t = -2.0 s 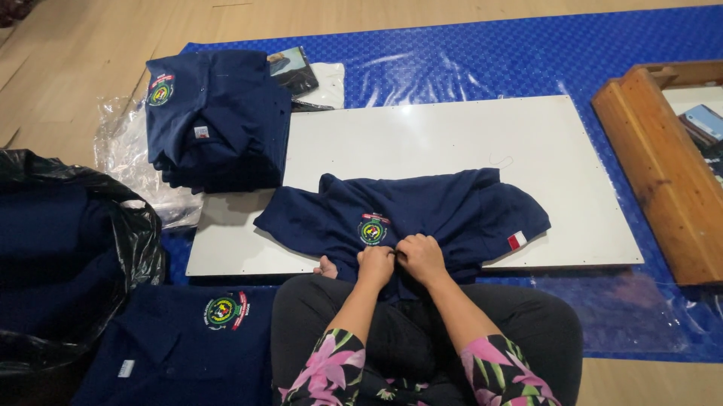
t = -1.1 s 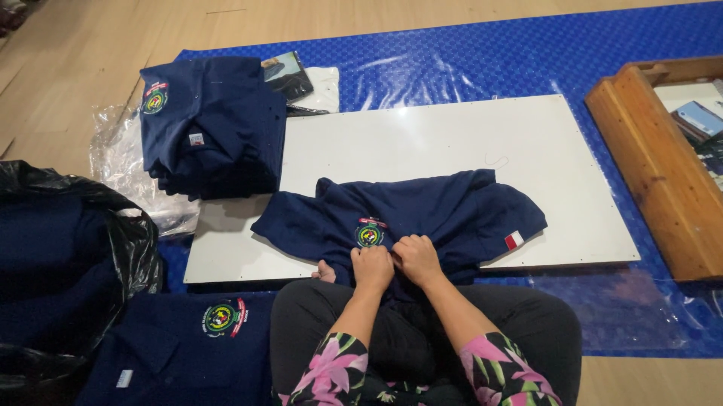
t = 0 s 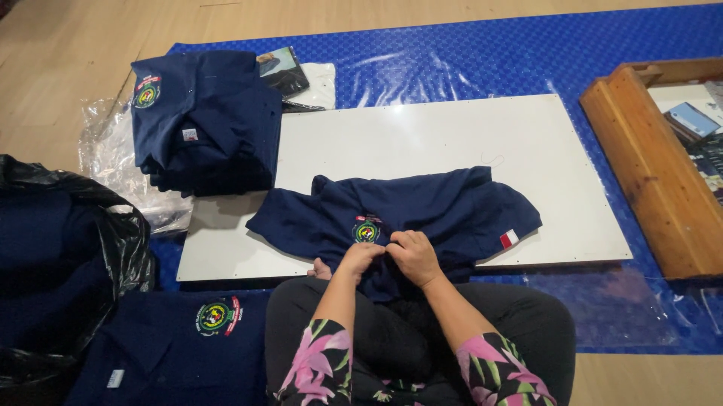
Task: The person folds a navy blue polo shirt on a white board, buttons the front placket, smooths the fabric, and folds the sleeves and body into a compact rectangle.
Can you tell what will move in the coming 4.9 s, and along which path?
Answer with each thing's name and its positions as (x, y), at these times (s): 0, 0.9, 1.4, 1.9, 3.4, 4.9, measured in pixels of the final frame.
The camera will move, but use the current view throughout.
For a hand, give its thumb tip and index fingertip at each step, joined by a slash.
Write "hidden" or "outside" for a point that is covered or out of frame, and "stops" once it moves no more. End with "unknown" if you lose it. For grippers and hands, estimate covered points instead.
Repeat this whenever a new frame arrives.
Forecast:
navy blue polo shirt: (400, 219) (400, 212) (395, 183) stops
left hand: (386, 249)/(386, 248) (376, 223)/(358, 216) (374, 198)/(353, 185) (375, 204)/(356, 187) (378, 248)/(375, 235) (354, 219)/(350, 223)
right hand: (389, 245)/(393, 251) (403, 230)/(416, 209) (397, 196)/(409, 177) (415, 194)/(417, 192) (405, 243)/(408, 231) (385, 228)/(384, 230)

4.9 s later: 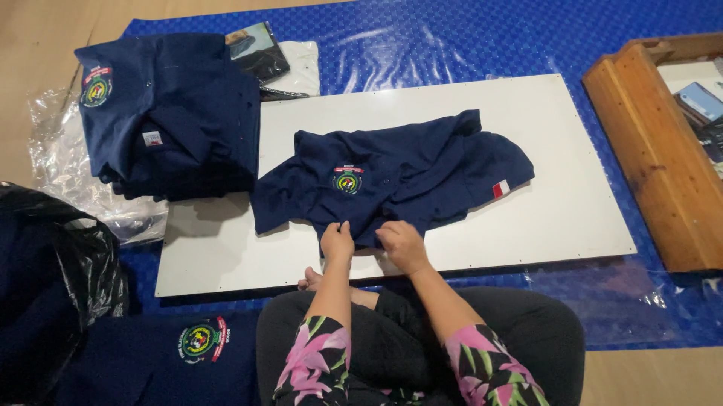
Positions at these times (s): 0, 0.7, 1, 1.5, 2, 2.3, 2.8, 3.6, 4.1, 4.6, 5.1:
navy blue polo shirt: (391, 178) (390, 179) (389, 181) (389, 180) (392, 181) (392, 182) (393, 186) (389, 189) (384, 194) stops
left hand: (343, 220)/(340, 223) (332, 213)/(335, 214) (327, 210)/(327, 207) (348, 210)/(345, 203) (398, 242)/(397, 226) (393, 240)/(388, 226) (398, 237)/(383, 223) (421, 294)/(409, 266) (396, 282)/(391, 263) (376, 260)/(381, 238) (388, 253)/(387, 227)
right hand: (378, 233)/(376, 234) (379, 234)/(380, 227) (389, 234)/(389, 233) (408, 217)/(411, 215) (419, 217)/(423, 216) (437, 204)/(436, 203) (443, 203)/(440, 198) (397, 229)/(398, 225) (402, 265)/(387, 250) (393, 273)/(390, 249) (408, 235)/(402, 220)

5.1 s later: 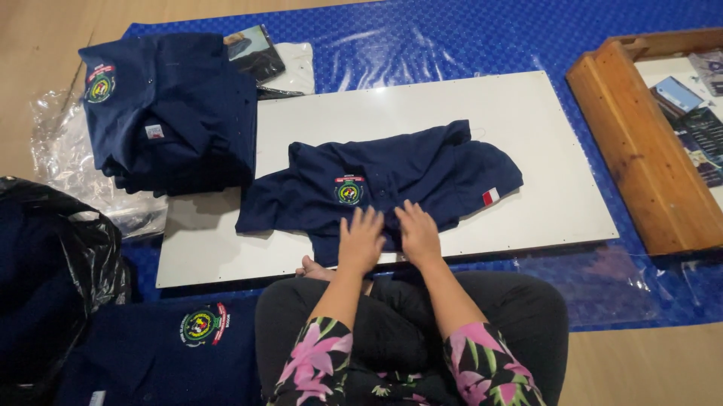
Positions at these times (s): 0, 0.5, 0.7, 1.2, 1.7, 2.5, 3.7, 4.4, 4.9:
navy blue polo shirt: (383, 187) (387, 187) (385, 183) (405, 167) (414, 165) (404, 174) (402, 176) stops
left hand: (383, 240)/(382, 215) (344, 205)/(348, 197) (357, 203)/(338, 192) (327, 192)/(327, 178) (348, 203)/(348, 200) (355, 237)/(354, 227) (407, 242)/(406, 233) (349, 221)/(347, 221) (349, 231)/(345, 229)
right hand: (402, 222)/(396, 208) (425, 192)/(419, 190) (420, 198)/(433, 175) (460, 169)/(487, 160) (466, 206)/(466, 201) (482, 214)/(475, 216) (455, 232)/(459, 203) (392, 236)/(399, 232) (387, 237)/(401, 235)

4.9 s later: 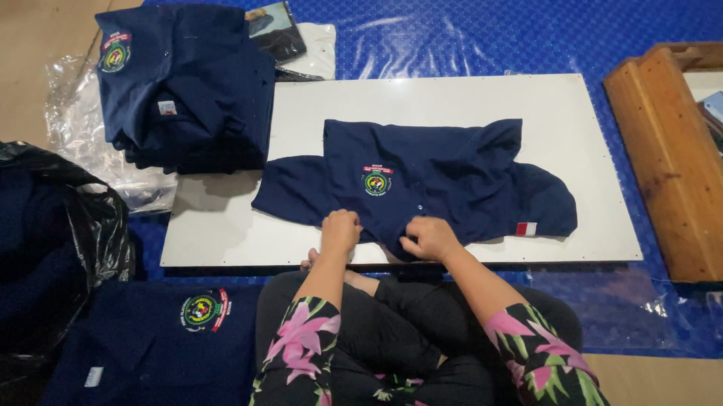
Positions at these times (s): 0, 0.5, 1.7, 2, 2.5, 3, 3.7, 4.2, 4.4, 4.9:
left hand: (359, 228)/(356, 226) (363, 243)/(359, 219) (382, 250)/(355, 206) (374, 216)/(363, 194) (377, 224)/(365, 204) (408, 260)/(409, 250) (403, 255)/(399, 253) (394, 241)/(389, 242) (399, 245)/(396, 246) (389, 233)/(399, 219)
right hand: (398, 239)/(413, 237) (400, 240)/(390, 232) (410, 219)/(410, 219) (473, 195)/(493, 177) (449, 211)/(473, 188) (438, 221)/(450, 224) (430, 251)/(430, 255) (441, 240)/(441, 242) (434, 239)/(431, 241) (448, 226)/(448, 222)

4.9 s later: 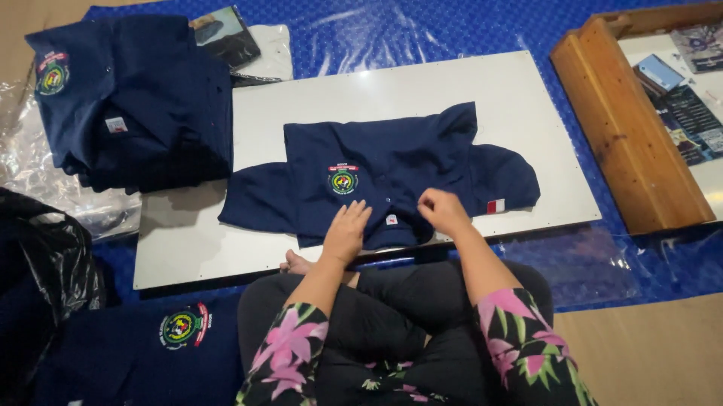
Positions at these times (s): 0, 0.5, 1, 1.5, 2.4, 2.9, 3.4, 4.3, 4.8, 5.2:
navy blue polo shirt: (382, 176) (381, 176) (378, 175) (381, 177) (384, 178) (382, 178) (386, 178) (383, 179) (381, 179) (453, 176)
left hand: (362, 223)/(370, 207) (408, 263)/(408, 247) (418, 262)/(425, 254) (409, 272)/(423, 261) (376, 228)/(383, 217) (383, 239)/(376, 213) (297, 218)/(279, 216) (295, 217)/(267, 223) (330, 227)/(330, 223) (400, 246)/(412, 235)
right hand: (419, 208)/(419, 204) (427, 199)/(427, 199) (405, 219)/(403, 202) (407, 211)/(404, 195) (388, 267)/(371, 257) (401, 233)/(394, 235) (474, 184)/(492, 178) (468, 203)/(494, 218) (439, 197)/(454, 207) (546, 166)/(558, 168)

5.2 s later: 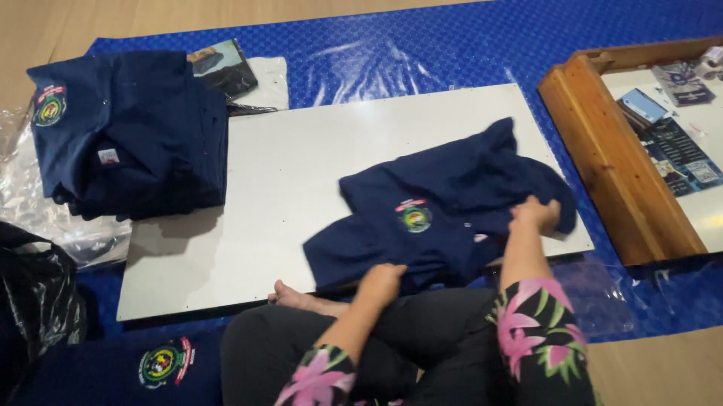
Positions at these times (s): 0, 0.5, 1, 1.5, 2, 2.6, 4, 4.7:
navy blue polo shirt: (445, 208) (435, 195) (363, 192) (382, 185) (381, 182) (386, 196) (388, 211) (385, 97)
left hand: (392, 279)/(405, 268) (400, 255)/(403, 260) (272, 241)/(251, 247) (275, 244)/(248, 242) (256, 230)/(249, 233) (258, 249)/(259, 248) (278, 236)/(270, 248) (202, 101)/(191, 92)
right hand: (536, 198)/(548, 200) (425, 107)/(418, 100) (399, 274)/(392, 243) (518, 223)/(523, 217) (525, 227)/(535, 226) (535, 222)/(543, 226) (504, 252)/(519, 250) (576, 77)/(562, 63)

